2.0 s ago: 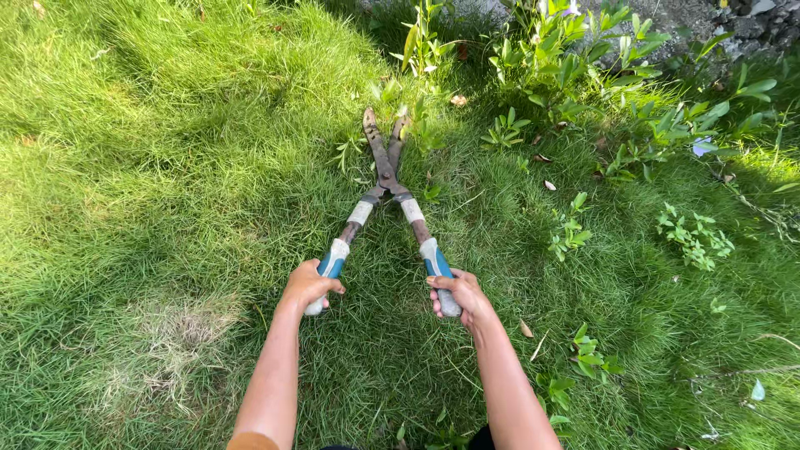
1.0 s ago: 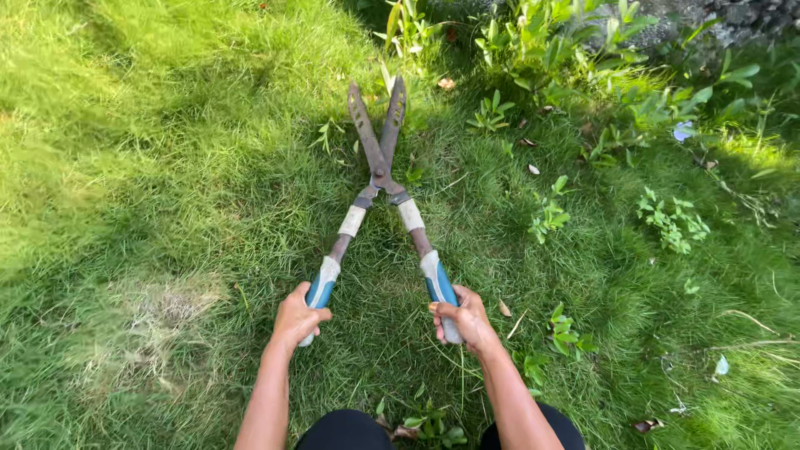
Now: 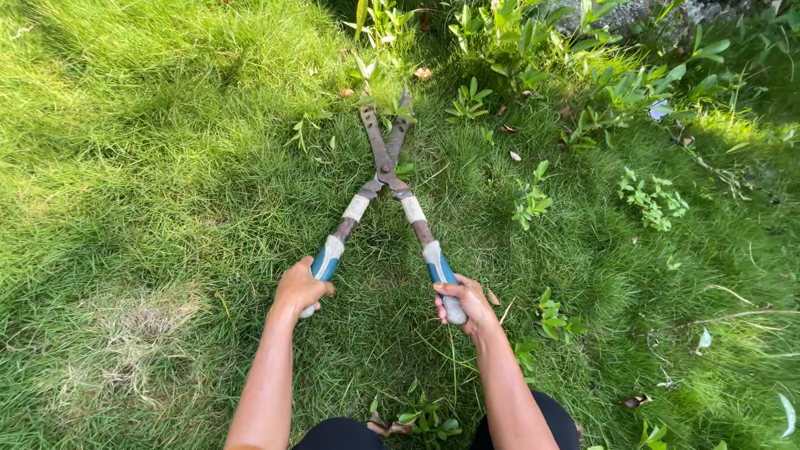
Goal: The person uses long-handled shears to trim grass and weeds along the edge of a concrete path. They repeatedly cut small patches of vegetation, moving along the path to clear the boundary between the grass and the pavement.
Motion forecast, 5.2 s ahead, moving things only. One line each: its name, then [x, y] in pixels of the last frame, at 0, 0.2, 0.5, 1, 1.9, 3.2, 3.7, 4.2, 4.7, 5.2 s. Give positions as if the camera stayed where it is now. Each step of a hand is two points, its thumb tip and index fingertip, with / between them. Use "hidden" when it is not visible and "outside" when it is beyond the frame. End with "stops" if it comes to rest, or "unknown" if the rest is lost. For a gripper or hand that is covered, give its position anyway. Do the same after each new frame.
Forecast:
long-handled shears with blue and white grips: [385, 171] [393, 179] [384, 168] [388, 168] [329, 153] [356, 168] [358, 170] [401, 229] stops
left hand: [329, 290]/[317, 269] [333, 294]/[323, 272] [333, 279]/[318, 259] [374, 287]/[355, 269] [291, 307]/[276, 282] [322, 293]/[313, 276] [334, 294]/[327, 281] [328, 355]/[320, 337] [345, 344]/[330, 328] [346, 348]/[334, 331]
right hand: [438, 288]/[438, 283] [451, 292]/[451, 287] [431, 278]/[432, 274] [407, 281]/[416, 271] [405, 279]/[406, 269] [408, 275]/[411, 264] [394, 294]/[402, 278] [462, 374]/[461, 351] [440, 352]/[443, 336] [443, 358]/[445, 337]

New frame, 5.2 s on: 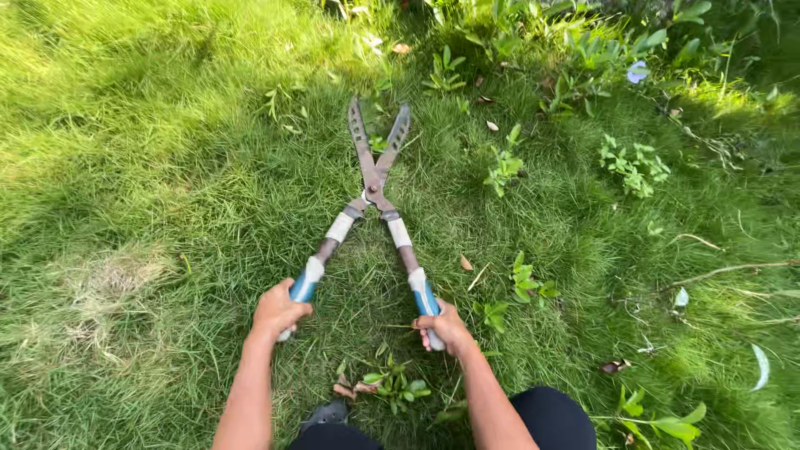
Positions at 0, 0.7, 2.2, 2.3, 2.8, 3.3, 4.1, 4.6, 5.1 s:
long-handled shears with blue and white grips: [372, 190] [333, 186] [391, 162] [382, 153] [368, 128] [375, 155] [463, 207] [476, 251] [483, 220]
left hand: [315, 313]/[305, 297] [304, 328]/[288, 313] [368, 284]/[355, 272] [364, 275]/[350, 264] [338, 236]/[329, 228] [357, 274]/[344, 263] [385, 330]/[378, 306] [377, 353]/[376, 326] [398, 316]/[391, 293]
right hand: [415, 324]/[419, 305] [388, 326]/[389, 302] [426, 286]/[429, 273] [421, 275]/[424, 263] [408, 234]/[412, 228] [386, 282]/[395, 274] [458, 351]/[463, 345] [484, 399]/[489, 388] [478, 349]/[481, 343]

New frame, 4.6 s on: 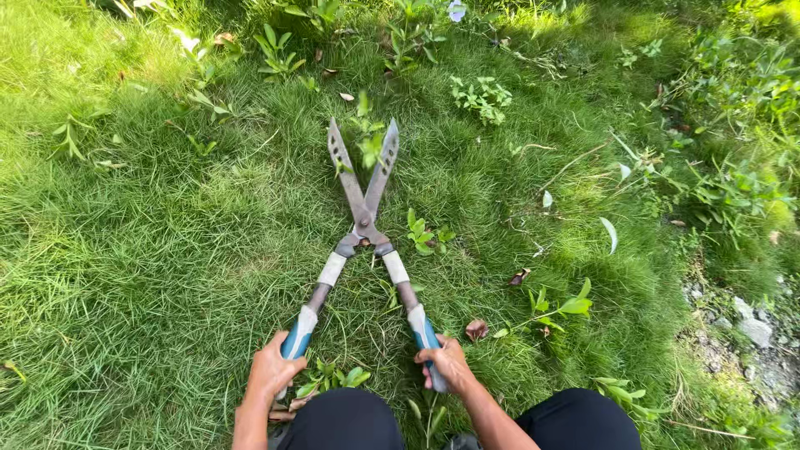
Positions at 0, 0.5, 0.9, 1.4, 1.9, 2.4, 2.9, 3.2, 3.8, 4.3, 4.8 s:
long-handled shears with blue and white grips: [364, 222] [358, 190] [362, 182] [355, 183] [358, 183] [382, 136] [382, 107] [380, 91] [402, 115] [395, 82] [393, 74]
left hand: [301, 361]/[292, 335] [308, 317]/[295, 297] [331, 302]/[319, 286] [312, 308]/[298, 294] [334, 298]/[315, 290] [313, 252]/[301, 234] [324, 207]/[316, 195] [319, 181]/[313, 169] [328, 200]/[324, 186] [339, 174]/[333, 166] [346, 164]/[337, 155]
right hand: [417, 355]/[420, 343] [396, 313]/[399, 306] [379, 302]/[386, 297] [388, 309]/[393, 300] [356, 301]/[360, 295] [425, 267]/[425, 258] [402, 220]/[408, 217] [397, 194]/[407, 192] [388, 222]/[393, 221] [402, 185]/[405, 183] [403, 171]/[407, 173]

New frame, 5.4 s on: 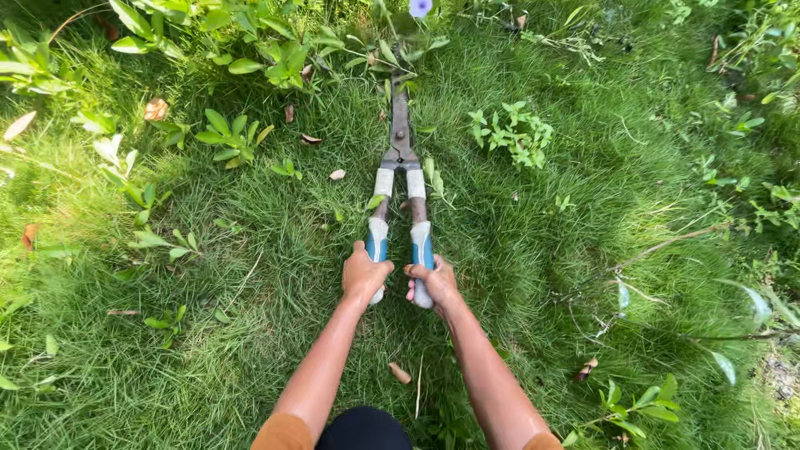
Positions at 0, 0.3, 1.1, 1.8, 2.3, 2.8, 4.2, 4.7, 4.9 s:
long-handled shears with blue and white grips: [400, 139] [405, 160] [500, 227] [464, 236] [495, 212] [499, 190] [467, 227] [502, 200] [501, 197]
left hand: [389, 268]/[370, 256] [369, 289]/[354, 275] [381, 304]/[376, 282] [341, 308]/[343, 284] [393, 298]/[385, 284] [404, 275]/[393, 259] [355, 315]/[348, 289] [408, 278]/[394, 261] [410, 274]/[398, 257]
right hand: [407, 273]/[412, 265] [424, 294]/[433, 286] [468, 374]/[475, 366] [472, 386]/[478, 374] [486, 353]/[491, 346] [504, 324]/[511, 315] [516, 378]/[518, 360] [516, 332]/[519, 321] [520, 327]/[522, 318]

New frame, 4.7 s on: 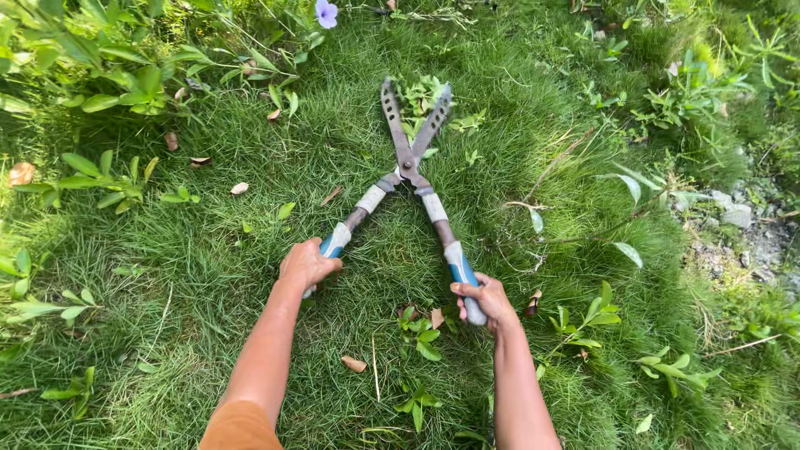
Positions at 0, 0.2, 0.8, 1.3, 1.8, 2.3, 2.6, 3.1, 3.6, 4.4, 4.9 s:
long-handled shears with blue and white grips: [408, 165] [405, 163] [405, 156] [386, 145] [395, 140] [285, 134] [270, 197] [211, 248] [192, 292] [165, 255] [124, 336]
left hand: [339, 267]/[323, 254] [339, 262]/[326, 250] [342, 265]/[327, 254] [343, 252]/[328, 246] [365, 246]/[349, 240] [282, 272]/[268, 276] [229, 328]/[202, 315] [235, 413]/[209, 411] outside [263, 363]/[244, 374] outside
right hand: [456, 286]/[459, 277] [458, 280]/[461, 273] [443, 289]/[451, 273] [405, 272]/[414, 262] [387, 263]/[395, 257] [348, 278]/[357, 260] [327, 337]/[330, 318] [374, 327]/[372, 307] [377, 331]/[372, 316] [283, 364]/[288, 340] [342, 334]/[329, 315]

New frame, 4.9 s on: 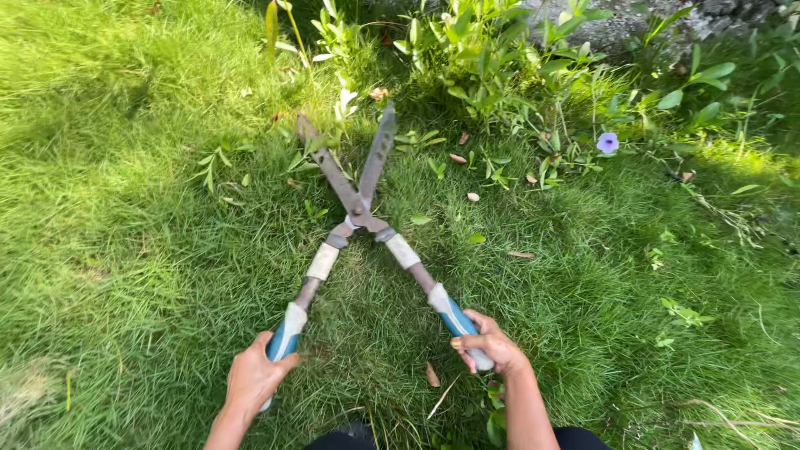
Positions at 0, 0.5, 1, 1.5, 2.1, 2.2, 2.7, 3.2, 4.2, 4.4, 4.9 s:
long-handled shears with blue and white grips: [358, 210] [334, 182] [320, 173] [306, 146] [338, 176] [342, 181] [330, 157] [308, 130] [320, 155] [318, 137] [312, 132]
left hand: [296, 358]/[279, 343] [314, 310]/[298, 308] [288, 307]/[274, 294] [300, 262]/[283, 257] [354, 295]/[334, 283] [342, 301]/[327, 285] [306, 270]/[292, 258] [326, 234]/[302, 223] [294, 270]/[281, 258] [284, 246]/[273, 234] [330, 240]/[309, 234]
right hand: [454, 343]/[454, 322] [396, 302]/[399, 289] [395, 294]/[398, 278] [343, 261]/[351, 247] [389, 298]/[394, 286] [407, 299]/[409, 286] [392, 268]/[394, 260] [356, 238]/[359, 230] [400, 257]/[399, 248] [398, 238]/[399, 232] [351, 243]/[358, 234]

